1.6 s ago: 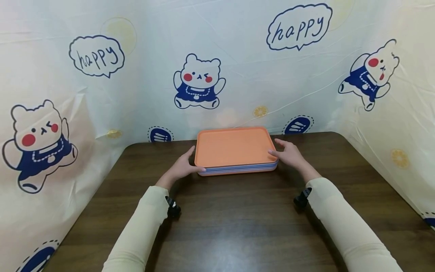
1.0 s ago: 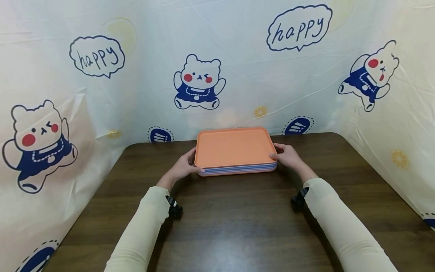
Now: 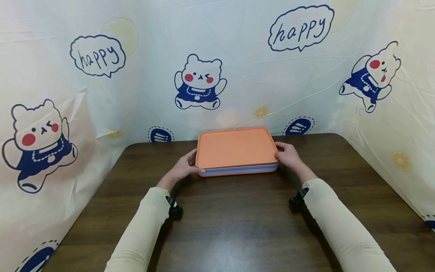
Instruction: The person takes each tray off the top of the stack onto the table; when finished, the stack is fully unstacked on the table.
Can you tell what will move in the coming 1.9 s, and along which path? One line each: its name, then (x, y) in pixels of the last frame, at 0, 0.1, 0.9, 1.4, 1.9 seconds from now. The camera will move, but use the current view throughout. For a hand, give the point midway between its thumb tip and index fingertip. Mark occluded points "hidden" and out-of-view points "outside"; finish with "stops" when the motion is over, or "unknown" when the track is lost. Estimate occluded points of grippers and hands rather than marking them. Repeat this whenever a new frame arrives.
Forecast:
orange tray: (237, 147) (237, 147) (238, 145) (243, 144) (255, 147)
right hand: (269, 148) (269, 148) (270, 143) (275, 142) (292, 143)

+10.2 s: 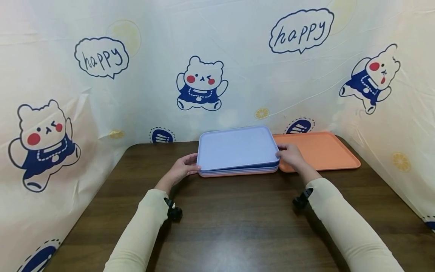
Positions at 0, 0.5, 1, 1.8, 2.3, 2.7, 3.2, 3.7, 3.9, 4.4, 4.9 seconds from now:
pale periwinkle tray: (238, 147) (240, 147) (241, 147) (252, 149) (255, 166) (256, 182) (248, 203) (245, 206) stops
right hand: (270, 149) (270, 145) (270, 143) (283, 143) unknown

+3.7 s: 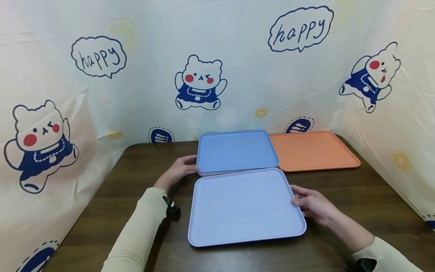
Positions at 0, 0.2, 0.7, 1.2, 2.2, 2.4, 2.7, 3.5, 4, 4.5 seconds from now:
right hand: (284, 193) (283, 196) (284, 197) (283, 200) (281, 171) (279, 159) (274, 147) (265, 145) (266, 145) (267, 142)

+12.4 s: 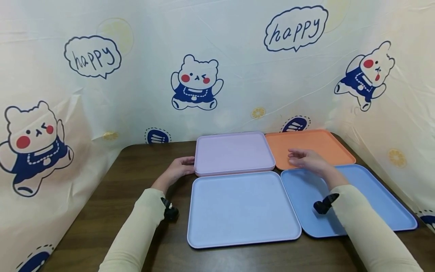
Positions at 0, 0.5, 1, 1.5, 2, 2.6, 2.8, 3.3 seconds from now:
right hand: (283, 156) (269, 154) (264, 155) unknown

